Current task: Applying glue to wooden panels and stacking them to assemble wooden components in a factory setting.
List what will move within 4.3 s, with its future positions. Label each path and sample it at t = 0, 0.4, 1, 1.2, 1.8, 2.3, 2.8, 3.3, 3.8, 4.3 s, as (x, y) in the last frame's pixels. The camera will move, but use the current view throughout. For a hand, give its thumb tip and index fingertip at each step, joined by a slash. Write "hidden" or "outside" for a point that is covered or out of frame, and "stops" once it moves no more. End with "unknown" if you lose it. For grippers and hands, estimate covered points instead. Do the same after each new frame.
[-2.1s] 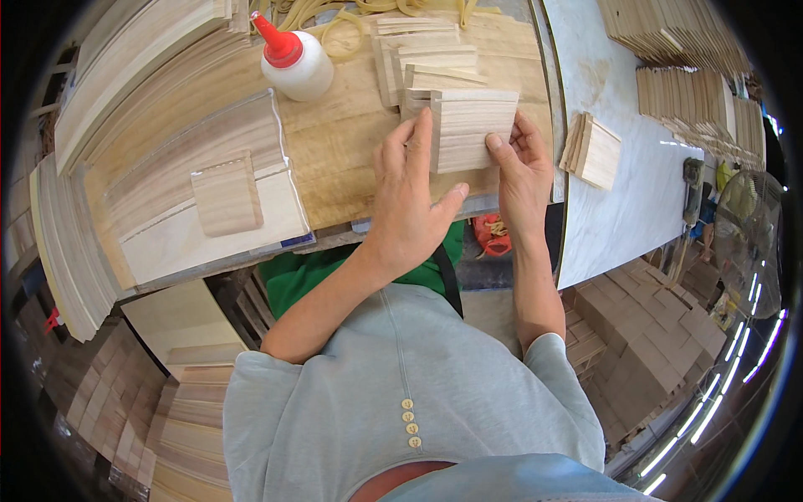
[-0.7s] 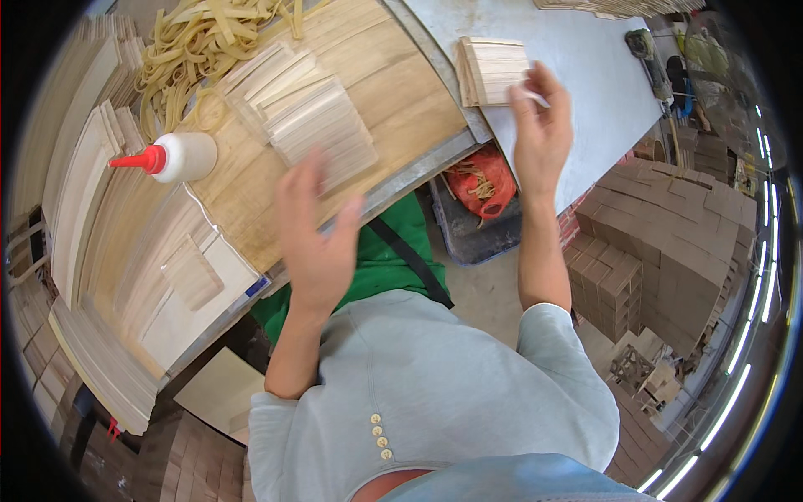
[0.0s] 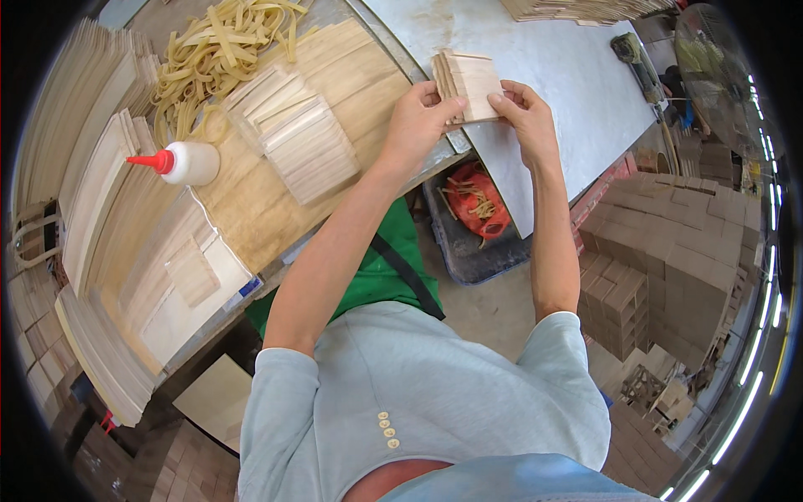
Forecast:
small stack of wooden panels: (467, 87) (395, 148) (340, 190) (339, 191) (364, 181) (340, 213) (340, 188) (341, 189) (338, 180) (386, 165)
left hand: (460, 103)/(444, 87) (399, 181)/(383, 137) (313, 212)/(326, 182) (309, 205)/(321, 175) (278, 203)/(257, 167) (317, 184)/(316, 152) (323, 221)/(287, 193) (331, 228)/(288, 195) (338, 224)/(297, 186) (348, 231)/(319, 179)
right hand: (489, 97)/(498, 85) (408, 186)/(436, 111) (378, 185)/(376, 155) (382, 183)/(375, 158) (406, 172)/(398, 142) (383, 207)/(374, 171) (377, 188)/(376, 159) (380, 196)/(384, 169) (374, 186)/(379, 163) (420, 172)/(418, 147)

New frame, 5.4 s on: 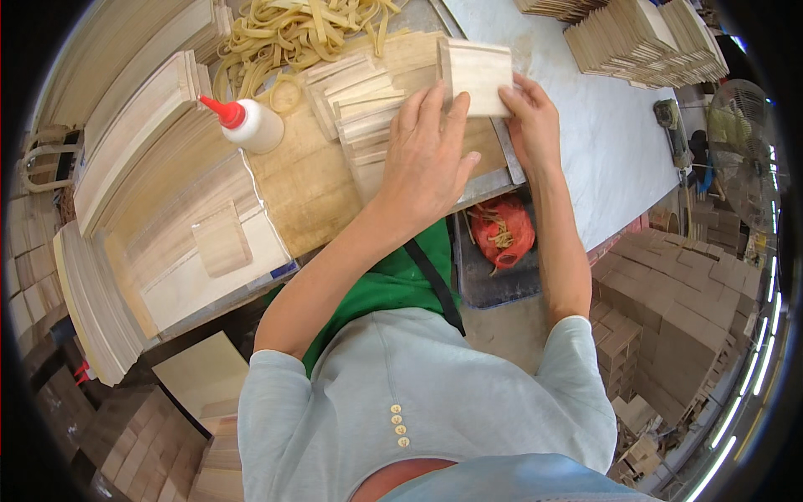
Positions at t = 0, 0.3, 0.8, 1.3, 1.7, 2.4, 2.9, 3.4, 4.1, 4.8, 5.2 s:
small stack of wooden panels: (477, 78) (430, 46) stops
thick stack of grooved wooden panels: hidden hidden hidden hidden outside outside outside outside (519, 152) (522, 131) (469, 49)
left hand: (474, 158)/(466, 101) (466, 160)/(465, 109) (438, 226)/(440, 175) (425, 258)/(427, 213) (491, 35)/outside unknown
right hand: (500, 89)/(503, 74) (453, 47)/(464, 38) (408, 77)/(446, 35) (420, 75)/(459, 44) (545, 74)/(546, 70) outside outside outside (523, 164)/(472, 91) (537, 142)/(515, 117) (494, 52)/(487, 61)

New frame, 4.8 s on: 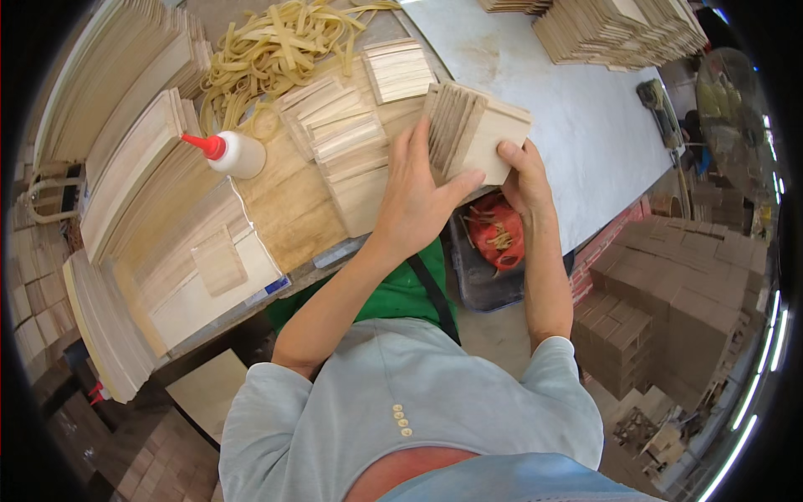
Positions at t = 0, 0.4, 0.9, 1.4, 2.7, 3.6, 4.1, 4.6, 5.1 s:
thick stack of grooved wooden panels: (477, 133) (420, 60) (414, 60) (432, 73) (452, 99) (461, 119) (469, 139) (469, 154) (470, 157)
left hand: (475, 175)/(423, 118) (445, 95)/(391, 81) (444, 99)/(398, 79) (462, 120)/(402, 88) (478, 142)/(418, 108) (486, 162)/(424, 125) (485, 184)/(427, 136) (486, 208)/(429, 154) (485, 209)/(428, 157)
right hand: (503, 141)/(484, 119) (451, 58)/(451, 67) (446, 53)/(447, 67) (460, 65)/(460, 72) (477, 90)/(474, 87) (482, 113)/(479, 105) (488, 134)/(487, 119) (489, 153)/(496, 133) (488, 156)/(496, 136)

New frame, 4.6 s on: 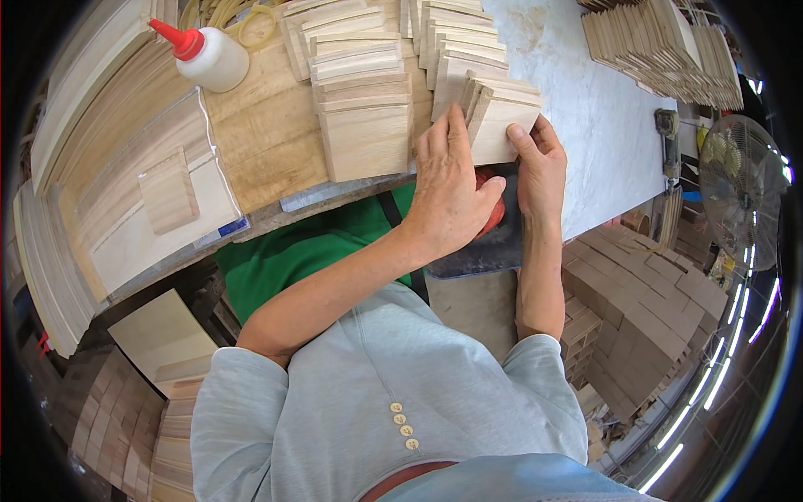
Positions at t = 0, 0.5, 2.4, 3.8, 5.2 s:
white glue bottle with red nozzle: (211, 59) (211, 59) (211, 59) (211, 59) (415, 119)
thick stack of grooved wooden panels: (502, 119) (502, 122) (497, 147) (556, 28) (555, 27)
left hand: (495, 181)/(448, 105) (493, 181)/(445, 108) (487, 211)/(450, 133) (402, 262)/(416, 219) (392, 180)/(353, 103)
right hand: (513, 124)/(520, 104) (511, 127)/(519, 108) (508, 153)/(525, 131) (573, 41)/(583, 44) (491, 143)/(442, 93)

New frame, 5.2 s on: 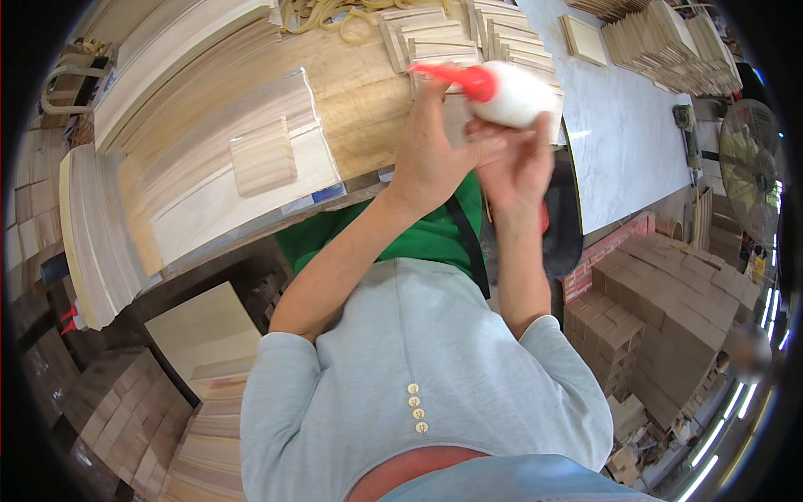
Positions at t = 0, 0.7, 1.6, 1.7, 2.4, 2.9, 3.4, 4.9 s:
white glue bottle with red nozzle: (507, 94) outside outside outside outside outside outside outside
left hand: (487, 144)/(461, 81) (458, 152)/(480, 99) (465, 162)/(483, 106) (464, 161)/(485, 105) (463, 158)/(482, 105) (464, 159)/(483, 106) (463, 158)/(482, 105) (459, 153)/(481, 100)
right hand: (557, 116)/(517, 83) outside outside outside outside outside outside outside

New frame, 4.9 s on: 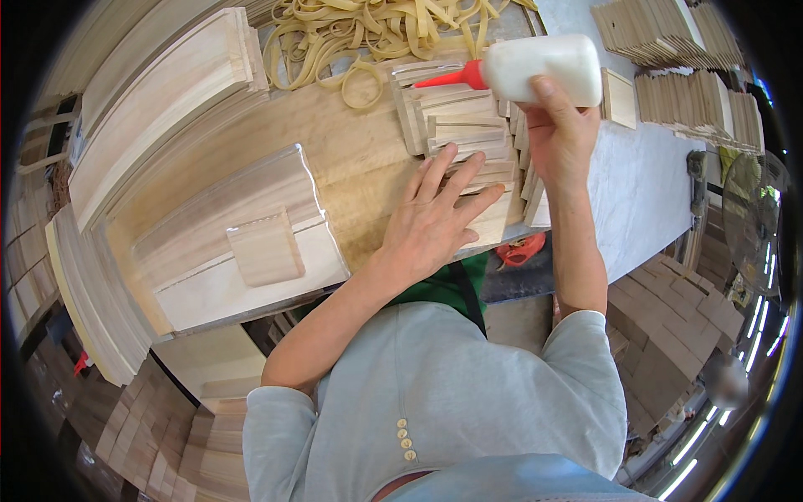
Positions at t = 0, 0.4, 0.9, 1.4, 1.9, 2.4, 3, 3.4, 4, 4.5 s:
white glue bottle with red nozzle: (533, 70) (511, 72) (558, 74) (573, 110) (526, 99) (569, 104) (547, 129) (555, 132) (596, 141) (543, 154)
right hand: (544, 78)/(552, 52) (502, 84)/(528, 53) (552, 80)/(574, 59) (576, 119)/(587, 92) (519, 111)/(544, 80) (561, 111)/(586, 89) (537, 140)/(562, 110) (539, 139)/(572, 115) (580, 146)/(619, 126) (527, 167)/(564, 131)

